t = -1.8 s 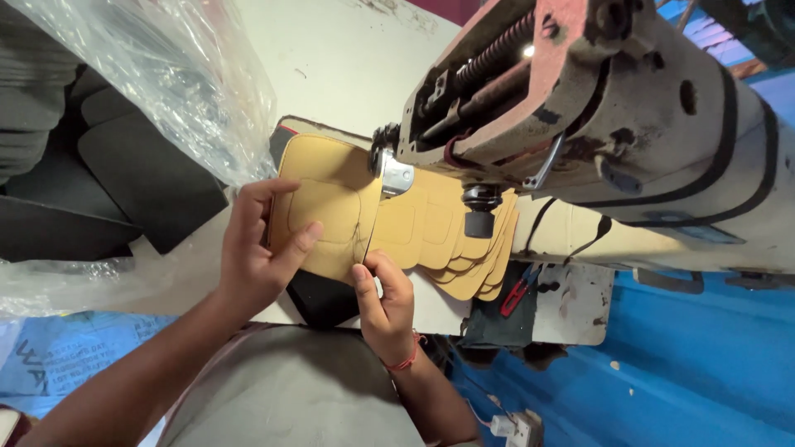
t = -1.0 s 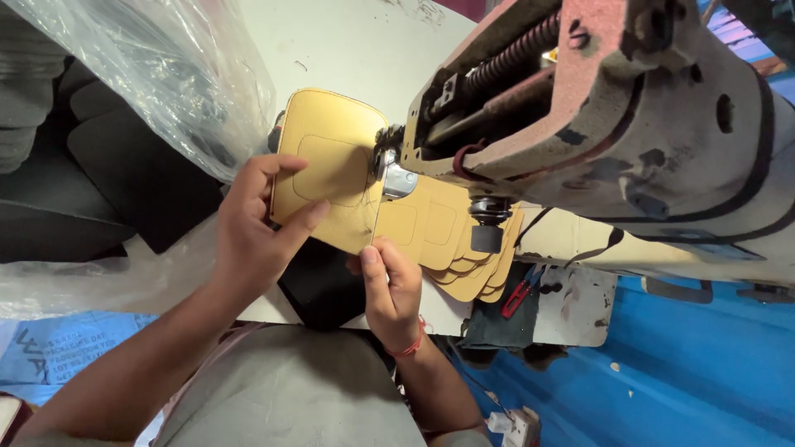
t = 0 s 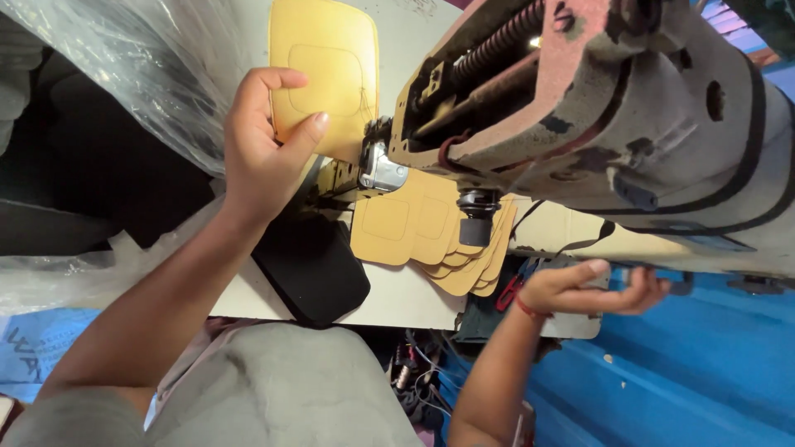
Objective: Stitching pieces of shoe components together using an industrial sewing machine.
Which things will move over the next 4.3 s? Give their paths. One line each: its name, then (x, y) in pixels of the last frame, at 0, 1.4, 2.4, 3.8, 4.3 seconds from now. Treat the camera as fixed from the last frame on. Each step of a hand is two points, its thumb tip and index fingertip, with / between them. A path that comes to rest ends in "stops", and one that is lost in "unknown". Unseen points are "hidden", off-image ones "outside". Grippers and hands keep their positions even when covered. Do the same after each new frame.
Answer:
yellow shoe tongue with backing: (325, 77) (307, 155) stops
yellow shoe tongue panel: (386, 220) (388, 245) (309, 277) (301, 206) (307, 198)
black foam lining piece: (313, 269) (325, 299) hidden hidden hidden
left hand: (320, 118)/(303, 83) (308, 295)/(319, 277) (295, 243)/(314, 226) (292, 154)/(305, 139) (300, 143)/(314, 125)
right hand: (602, 264)/(633, 263) (405, 265)/(413, 266) (346, 283)/(357, 269) (617, 263)/(646, 259) (472, 272)/(466, 252)

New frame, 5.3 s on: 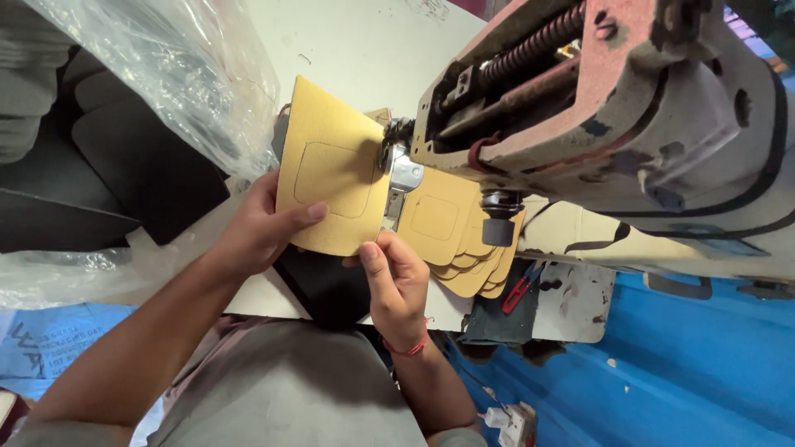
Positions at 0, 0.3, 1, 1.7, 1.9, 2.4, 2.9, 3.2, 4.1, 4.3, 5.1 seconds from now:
yellow shoe tongue panel: (333, 174) (341, 151) (339, 112) (309, 157) (310, 158) (316, 168) (319, 142) (316, 144) (331, 167) (337, 189) (337, 201)
left hand: (320, 207)/(331, 176) (328, 176)/(340, 157) (335, 131)/(339, 124) (325, 177)/(335, 170) (325, 177)/(336, 168) (326, 198)/(331, 202) (332, 168)/(341, 178) (324, 165)/(342, 179) (317, 162)/(304, 124) (311, 176)/(298, 130) (331, 196)/(335, 148)
right hand: (368, 248)/(354, 255) (373, 226)/(359, 238) (345, 271)/(339, 271) (339, 271)/(337, 269) (339, 271)/(336, 269) (338, 271)/(336, 269) (337, 271)/(336, 268) (338, 273)/(338, 271) (349, 258)/(345, 239) (362, 263)/(361, 231) outside

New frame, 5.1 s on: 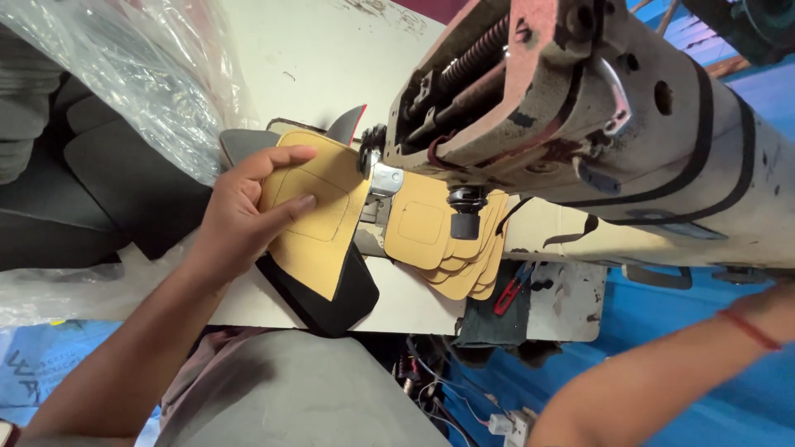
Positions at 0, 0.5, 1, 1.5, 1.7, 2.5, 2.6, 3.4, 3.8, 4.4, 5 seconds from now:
yellow shoe tongue panel: (314, 209) (322, 206) (317, 180) (326, 140) (329, 114) (331, 90) (312, 95) (262, 147) stops
yellow shoe tongue panel: (420, 222) (420, 222) (420, 222) (420, 222) (420, 222) (420, 222) (420, 222) (420, 222) (402, 228) (379, 258) (384, 268)
black foam lining piece: (340, 300) (340, 300) (340, 300) (340, 300) (340, 300) (340, 300) (340, 300) (340, 300) (308, 302) (292, 297) (321, 317)
left hand: (311, 204)/(313, 157) (314, 200)/(310, 162) (314, 213)/(299, 167) (324, 174)/(309, 123) (327, 148)/(310, 96) (324, 117)/(310, 70) (319, 130)/(289, 80) (317, 277)/(306, 230) (308, 281)/(313, 251) (309, 278)/(315, 241) (323, 322)/(331, 300)
right hand: outside (372, 277)/(365, 262) (355, 252)/(343, 260) (369, 215)/(354, 231) (406, 237)/(394, 231) (590, 266)/(593, 257) (529, 262)/(541, 256) (402, 244)/(447, 197) (402, 241)/(440, 192) (399, 261)/(408, 250) (379, 293)/(388, 272)

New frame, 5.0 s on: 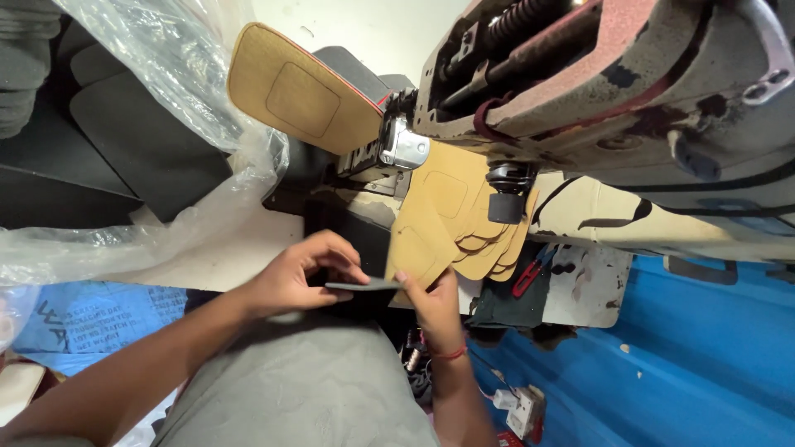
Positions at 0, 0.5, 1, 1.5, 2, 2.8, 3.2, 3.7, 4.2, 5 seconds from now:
yellow shoe tongue panel: (419, 242) (452, 253) (343, 244) (342, 240) (338, 238) (343, 169) (345, 163) (346, 170) (359, 160) (351, 140)
black foam lining piece: (360, 293) (335, 258) hidden hidden hidden hidden hidden hidden hidden hidden
left hand: (345, 297)/(354, 275) (333, 226)/(341, 219) (313, 211)/(337, 194) (320, 222)/(337, 191) (317, 222)/(332, 188) (329, 149)/(338, 116) (331, 137)/(341, 108) (331, 135)/(344, 105) (332, 129)/(345, 101) (333, 181)/(349, 167)
right hand: (403, 270)/(412, 249) (460, 287)/(463, 270) (374, 277)/(399, 240) (371, 275)/(393, 234) (368, 274)/(390, 232) (389, 208)/(379, 225) (396, 199)/(387, 206) (656, 248)/(684, 249) (627, 250)/(649, 241) (384, 231)/(369, 232)

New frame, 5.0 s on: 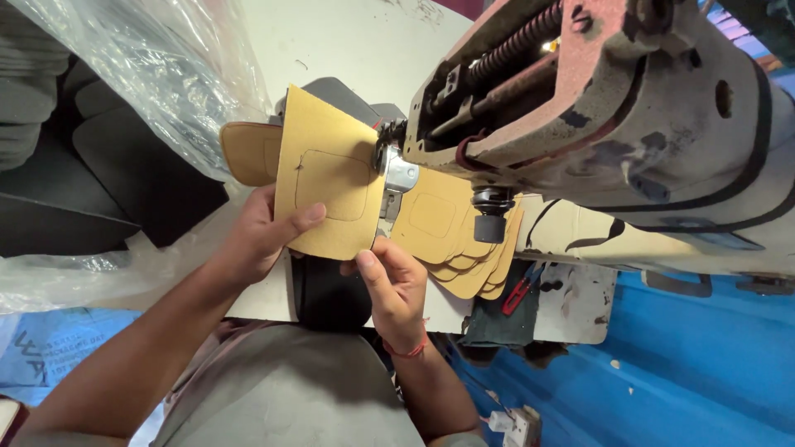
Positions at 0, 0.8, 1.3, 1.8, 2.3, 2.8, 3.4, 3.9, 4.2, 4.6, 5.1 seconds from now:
yellow shoe tongue panel: (330, 178) (336, 126) (322, 123) (305, 143) (310, 170) (312, 158) (314, 138) (306, 160) (321, 154) (322, 193) (328, 202)
left hand: (317, 209)/(333, 194) (331, 157)/(347, 145) (325, 144)/(323, 130) (319, 170)/(324, 152) (312, 186)/(327, 185) (326, 185)/(335, 193) (329, 161)/(345, 172) (381, 321)/(387, 304) (309, 157)/(297, 103) (300, 176)/(293, 139) (301, 202)/(296, 174)
right hand: (366, 255)/(352, 256) (373, 227)/(354, 230) (341, 271)/(333, 268) (337, 272)/(332, 268) (336, 272)/(332, 269) (336, 270)/(332, 265) (338, 268)/(335, 264) (346, 280)/(337, 267) (334, 260)/(327, 240) (338, 259)/(325, 243) (351, 269)/(333, 265)

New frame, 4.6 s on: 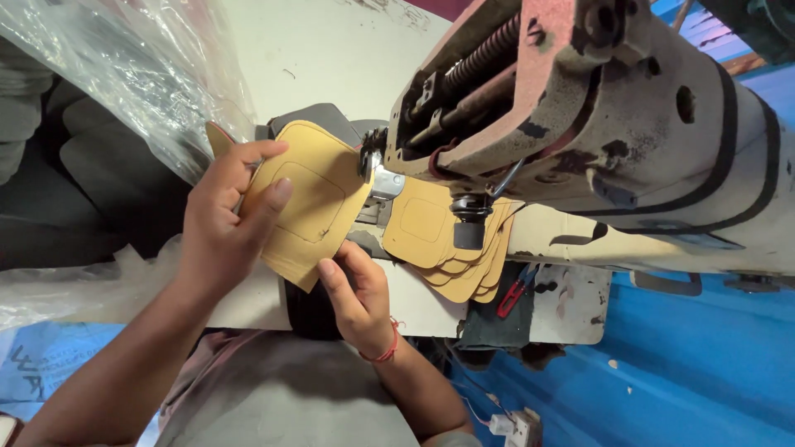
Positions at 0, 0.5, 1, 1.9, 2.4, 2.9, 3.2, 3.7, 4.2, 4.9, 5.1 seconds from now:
yellow shoe tongue panel: (308, 201) (315, 209) (316, 188) (326, 108) (322, 84) (321, 120) stops
yellow shoe tongue panel: (420, 222) (420, 222) (420, 222) (420, 222) (420, 222) (420, 222) (399, 221) (404, 221) (355, 242) (432, 256) (414, 288)
black foam lining piece: (311, 310) (311, 310) (311, 310) (311, 310) (311, 310) (311, 310) (321, 293) (355, 311) (327, 292) (306, 270) (310, 274)
left hand: (284, 185)/(276, 148) (288, 210)/(282, 182) (311, 207)/(290, 163) (319, 123)/(301, 80) (319, 110)/(308, 71) (330, 272)/(328, 233) (321, 286)/(319, 252) (345, 315)/(342, 300) (334, 289)/(340, 273) (306, 249)/(320, 239) (309, 254)/(322, 239)
right hand: (326, 265)/(313, 250) (339, 275)/(322, 272) (351, 262)/(332, 268) (611, 283)/(639, 278) (622, 276)/(637, 270) (411, 235)/(442, 220) (413, 240)/(440, 211) (413, 232)/(446, 196) (403, 272)/(396, 249) (433, 276)/(433, 277) (445, 299)/(447, 284)

